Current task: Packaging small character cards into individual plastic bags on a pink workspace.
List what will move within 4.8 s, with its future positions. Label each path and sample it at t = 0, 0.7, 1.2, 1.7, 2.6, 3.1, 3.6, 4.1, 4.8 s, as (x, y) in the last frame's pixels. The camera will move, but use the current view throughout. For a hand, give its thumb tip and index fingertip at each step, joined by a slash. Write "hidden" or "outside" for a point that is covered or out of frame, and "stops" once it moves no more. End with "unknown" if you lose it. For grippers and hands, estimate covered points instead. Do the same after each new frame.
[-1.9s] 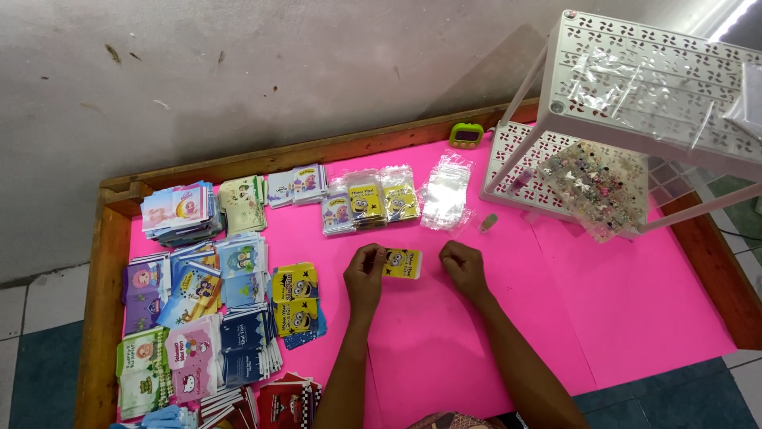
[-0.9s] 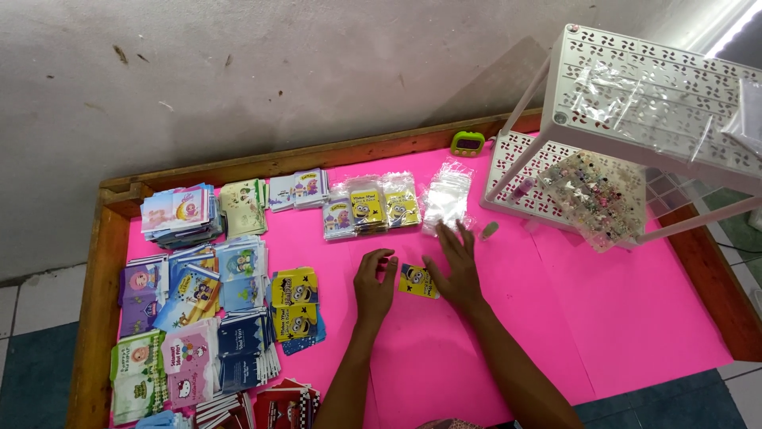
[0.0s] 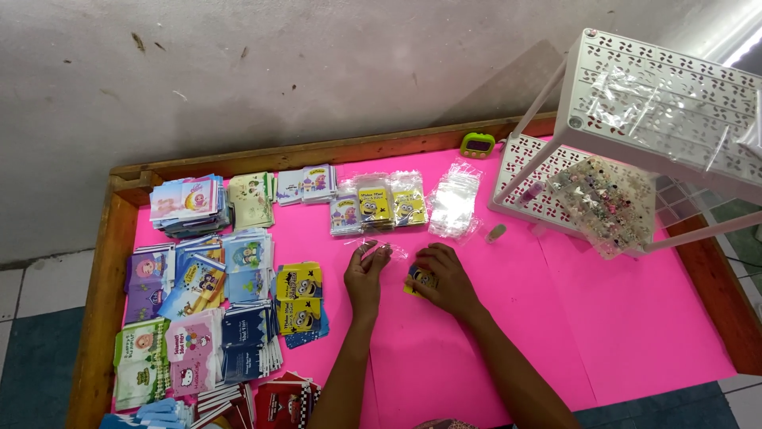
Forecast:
small clear plastic bag: (375, 250) (379, 246) (386, 249) (390, 251) (378, 245) (389, 245) (390, 245) (389, 237) (386, 233)
left hand: (381, 253)/(375, 243) (385, 252)/(379, 242) (393, 254)/(388, 244) (394, 256)/(396, 252) (381, 255)/(386, 250) (389, 254)/(396, 250) (390, 255)/(396, 249) (397, 255)/(400, 246) (406, 260)/(399, 242)
right hand: (409, 281)/(414, 263) (432, 255)/(432, 248) (429, 261)/(431, 248) (433, 264)/(431, 251) (429, 266)/(431, 253) (422, 267)/(421, 258) (419, 266)/(418, 255) (420, 264)/(425, 246) (418, 264)/(421, 254)

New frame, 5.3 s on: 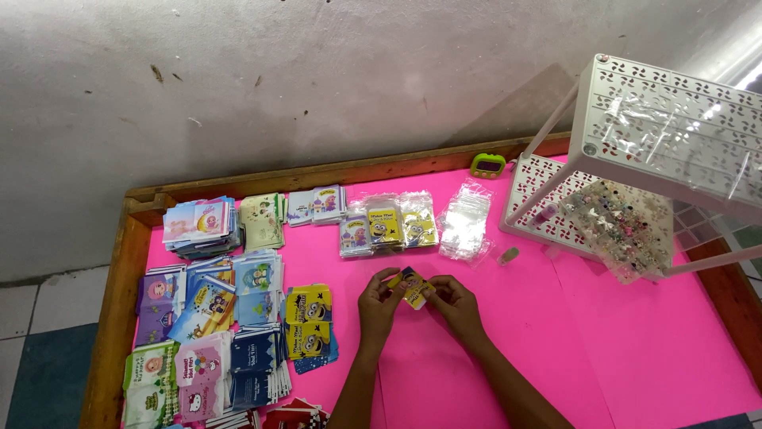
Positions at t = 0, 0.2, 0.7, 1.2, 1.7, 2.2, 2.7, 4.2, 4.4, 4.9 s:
yellow Minion card: (412, 288) (414, 286) (410, 282) (412, 281) (410, 278) (414, 276) (418, 275) (422, 273) (423, 274) (422, 280)
small clear plastic bag: (402, 274) (404, 276) (408, 278) (412, 281) (412, 279) (416, 278) (419, 278) stops
left hand: (406, 283)/(399, 269) (399, 276)/(401, 269) (406, 279)/(401, 269) (410, 283)/(399, 269) (422, 290)/(407, 276) (410, 283)/(407, 281) (410, 284)/(405, 281) (410, 286)/(412, 284) (412, 287)/(413, 284) (405, 281)/(387, 261)

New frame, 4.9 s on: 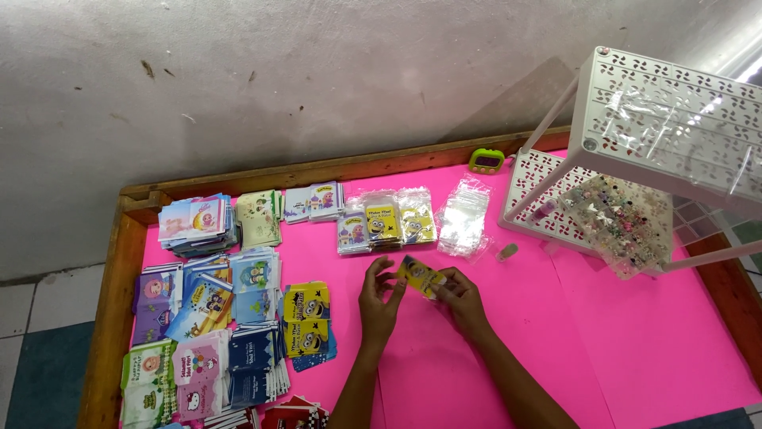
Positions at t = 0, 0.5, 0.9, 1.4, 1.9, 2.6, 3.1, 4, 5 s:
yellow Minion card: (420, 276) (412, 273) (417, 279) (418, 282) (421, 293) (413, 296) (396, 289) (419, 266) (414, 225)
small clear plastic bag: (421, 276) (412, 271) (418, 278) (420, 281) (421, 292) (413, 293) (396, 289) (419, 266) (414, 221)
left hand: (403, 278)/(385, 257) (404, 282)/(394, 273) (412, 289)/(410, 277) (412, 290)/(412, 279) (415, 286)/(415, 277) (418, 287)/(417, 278) (399, 276)/(399, 276) (410, 283)/(407, 274) (401, 280)/(404, 273)
right hand: (429, 285)/(432, 281) (471, 264)/(445, 259) (438, 278)/(455, 249) (437, 278)/(438, 266) (435, 281)/(434, 276) (426, 291)/(425, 291) (423, 296)/(419, 295) (436, 283)/(440, 272) (430, 238)/(437, 227)

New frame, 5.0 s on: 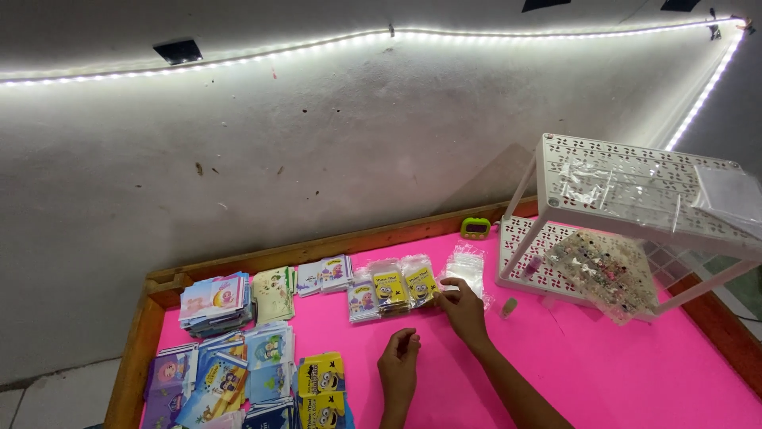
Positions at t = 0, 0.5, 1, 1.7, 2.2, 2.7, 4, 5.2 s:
unfolded yellow card with white back: (321, 392) (321, 392) (321, 392) (321, 392) (321, 392) (320, 376) (446, 367) (433, 348)
left hand: (414, 338)/(415, 332) (415, 338)/(417, 333) (416, 337)/(418, 333) (417, 340)/(420, 341) (353, 374)/(320, 365) (340, 380)/(318, 373) (429, 342)/(428, 351) (413, 349)/(406, 347)
right hand: (436, 295)/(441, 285) (433, 298)/(438, 291) (424, 324)/(424, 325) (424, 362)/(419, 358) (420, 360)/(420, 359) (421, 360)/(418, 357) (441, 339)/(435, 338) (501, 304)/(514, 306)

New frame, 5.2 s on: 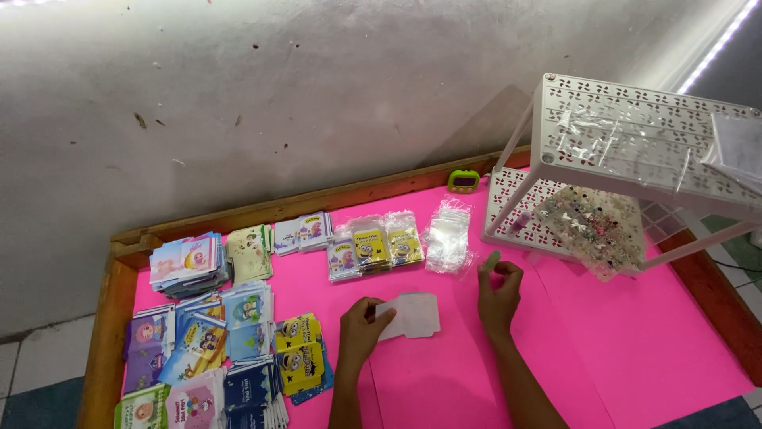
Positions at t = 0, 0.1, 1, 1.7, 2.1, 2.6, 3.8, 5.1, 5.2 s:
glue stick: (491, 262) (479, 264) (438, 304) (424, 302) (434, 305) (423, 326) (420, 330) (422, 309) (421, 308)
left hand: (392, 311)/(385, 308) (390, 309)/(388, 306) (398, 310)/(383, 284) stops
right hand: (484, 265)/(497, 266) (477, 272)/(486, 265) (430, 310)/(435, 306) (420, 303)/(422, 293) (428, 305)/(429, 300) (417, 325)/(417, 324) (416, 334)/(412, 331) (421, 309)/(419, 301) (421, 311)/(419, 302)

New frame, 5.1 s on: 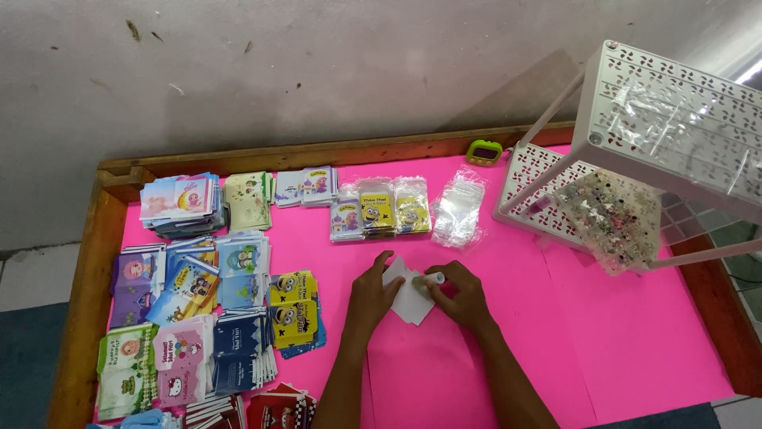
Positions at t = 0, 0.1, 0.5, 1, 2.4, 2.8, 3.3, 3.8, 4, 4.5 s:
unfolded yellow card with white back: (408, 292) (409, 291) (413, 291) (415, 289) (399, 273) stops
glue stick: (430, 280) (429, 279) (470, 254) (516, 245) stops
left hand: (402, 279)/(392, 252) (403, 280)/(392, 251) (400, 270)/(398, 252) (430, 321)/(423, 280) (401, 303)/(398, 301) (399, 304)/(402, 301) stops
right hand: (428, 279)/(427, 271) (428, 281)/(426, 273) (475, 260)/(477, 255) (500, 246)/(519, 241) (414, 299)/(421, 297) (424, 291)/(425, 282) (406, 304)/(415, 309) (409, 303)/(421, 308) (419, 298)/(430, 305) (421, 290)/(432, 302)

